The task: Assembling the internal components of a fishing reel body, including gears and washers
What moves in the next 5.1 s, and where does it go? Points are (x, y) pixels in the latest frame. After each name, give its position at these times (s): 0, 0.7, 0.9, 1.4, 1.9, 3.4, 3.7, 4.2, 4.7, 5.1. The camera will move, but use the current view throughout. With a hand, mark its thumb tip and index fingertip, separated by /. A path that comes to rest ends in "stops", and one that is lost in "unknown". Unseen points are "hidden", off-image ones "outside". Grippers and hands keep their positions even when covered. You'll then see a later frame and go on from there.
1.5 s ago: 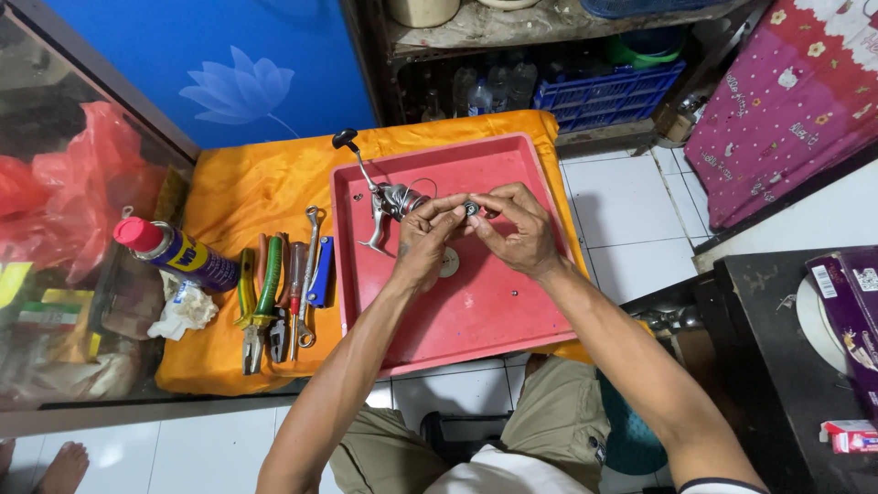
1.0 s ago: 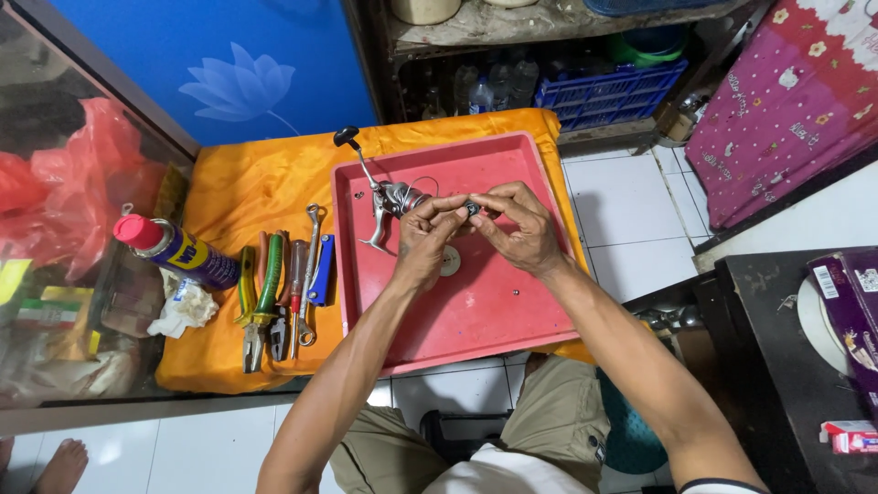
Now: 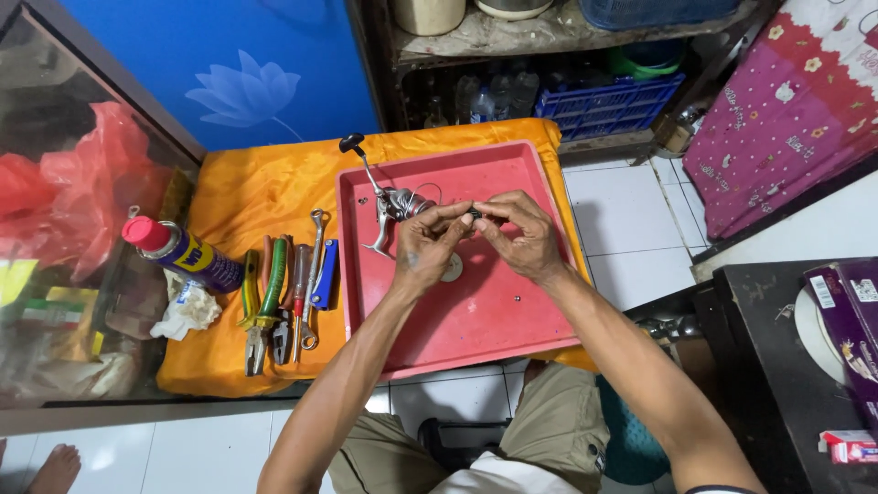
right hand: (478, 219)/(476, 202) (481, 217)/(480, 196) (480, 217)/(481, 198) (486, 213)/(483, 201) (483, 218)/(478, 206) (482, 222)/(484, 220) (489, 216)/(487, 219) (499, 210)/(496, 212) (489, 216)/(487, 216) (483, 220)/(489, 209)

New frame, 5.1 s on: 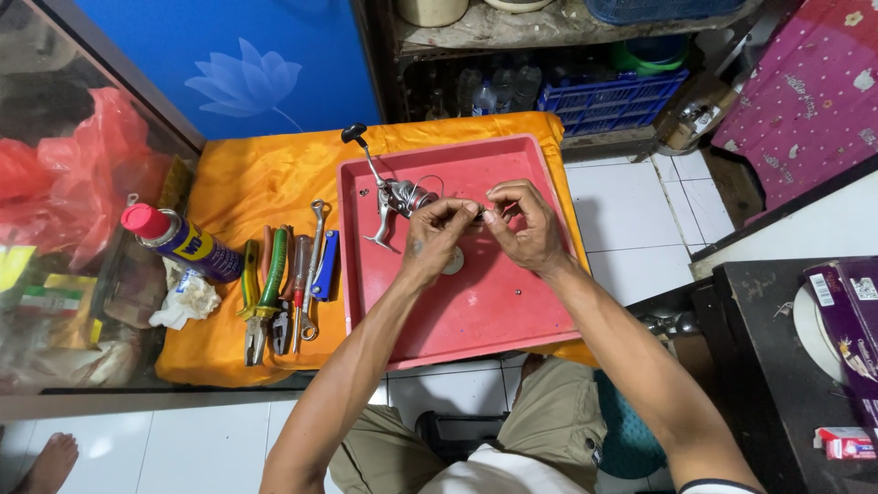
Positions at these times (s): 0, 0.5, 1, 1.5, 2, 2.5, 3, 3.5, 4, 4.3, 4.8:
left hand: (483, 202)/(486, 200) (475, 205)/(479, 201) (478, 211)/(472, 187) (484, 211)/(477, 189) (480, 207)/(479, 193) (474, 205)/(473, 192) stops

